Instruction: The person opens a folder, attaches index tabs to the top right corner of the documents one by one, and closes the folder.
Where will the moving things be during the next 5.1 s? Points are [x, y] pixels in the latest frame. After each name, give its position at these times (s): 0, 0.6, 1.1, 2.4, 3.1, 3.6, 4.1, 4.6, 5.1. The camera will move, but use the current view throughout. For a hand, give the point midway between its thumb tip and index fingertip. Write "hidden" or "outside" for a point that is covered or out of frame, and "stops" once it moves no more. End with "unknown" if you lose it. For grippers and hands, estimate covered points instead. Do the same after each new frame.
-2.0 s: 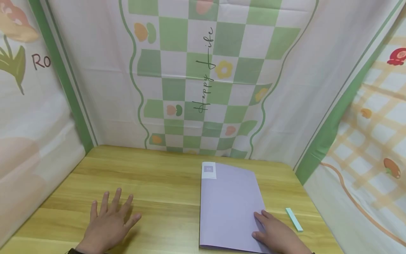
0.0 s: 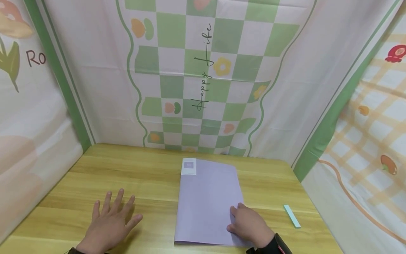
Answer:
purple folder: [210, 201] [200, 200] [191, 198] [169, 196] [162, 195] stops
right hand: [237, 222] [227, 219] [218, 217] [192, 221] [184, 221] [186, 218] [211, 211] [273, 208] [294, 214]

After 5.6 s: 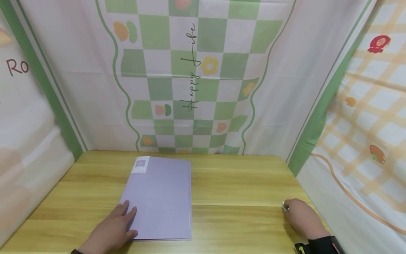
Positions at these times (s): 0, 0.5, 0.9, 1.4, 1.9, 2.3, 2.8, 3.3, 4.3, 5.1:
light blue index tab pad: [285, 207] [281, 209] [274, 211] [262, 212] [253, 211] [245, 212] [235, 211] [227, 212] [228, 217] [225, 213]
left hand: [142, 226] [143, 225] [143, 226] [144, 226] [144, 226] [144, 224] [145, 222] [146, 220] [145, 221] [155, 226]
right hand: [293, 211] [288, 214] [282, 219] [272, 219] [266, 220] [258, 220] [245, 218] [238, 218] [231, 216] [226, 200]

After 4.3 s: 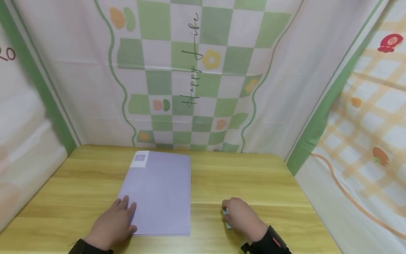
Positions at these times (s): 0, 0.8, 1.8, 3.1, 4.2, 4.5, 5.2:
purple folder: [157, 193] [157, 193] [157, 193] [154, 184] [139, 186] [135, 185] [126, 183]
left hand: [142, 221] [152, 227] [147, 231] [135, 208] [109, 207] [105, 204] [73, 187]
right hand: [230, 217] [226, 201] [208, 209] [191, 220] stops

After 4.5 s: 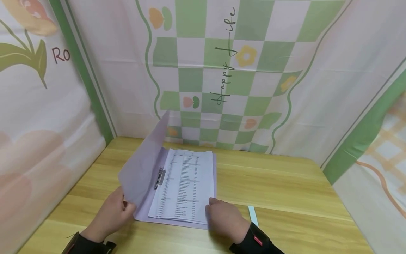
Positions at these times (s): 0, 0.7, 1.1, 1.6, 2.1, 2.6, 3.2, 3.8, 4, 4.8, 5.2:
purple folder: [164, 179] [157, 177] [153, 175] [153, 176] [149, 177] [146, 180] [147, 182] [147, 182] [148, 182] [146, 175] [146, 175]
left hand: [138, 195] [114, 178] [118, 180] [146, 205] [153, 204] [158, 206] [164, 202] [165, 205] [166, 204] [164, 204] [165, 207]

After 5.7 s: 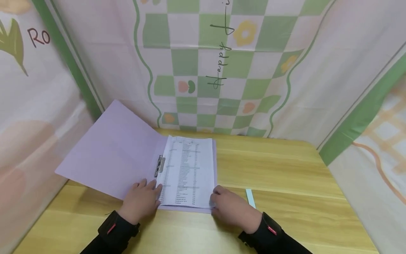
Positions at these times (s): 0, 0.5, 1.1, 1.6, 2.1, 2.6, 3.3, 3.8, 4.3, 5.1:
light blue index tab pad: [251, 198] [249, 197] [250, 198] [254, 194] [246, 186] [228, 179] [217, 186] [217, 186] [220, 188] [216, 189]
left hand: [166, 198] [165, 199] [168, 205] [175, 208] [204, 199] [217, 180] [220, 185] [218, 187] [219, 188] [219, 192]
right hand: [220, 207] [255, 207] [257, 207] [266, 202] [257, 194] [239, 184] [226, 190] [225, 191] [227, 189] [228, 193]

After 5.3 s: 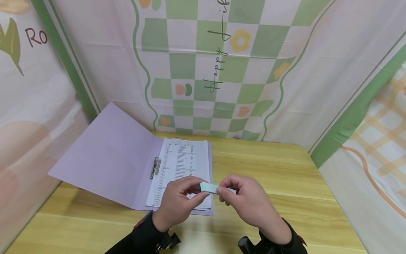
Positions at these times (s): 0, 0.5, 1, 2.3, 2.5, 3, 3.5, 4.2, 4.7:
light blue index tab pad: [213, 189] [211, 193] [232, 210] [256, 222] stops
single light blue index tab: hidden [244, 178] [264, 184] [263, 182] [260, 179] [240, 175] [236, 164] [218, 139] [212, 135]
left hand: [214, 190] [215, 189] [236, 215] [250, 224] [242, 196] [235, 174] [230, 168] [212, 144] [208, 140]
right hand: [225, 192] [251, 181] [271, 187] [270, 185] [266, 181] [248, 177] [240, 171] [221, 144] [215, 140]

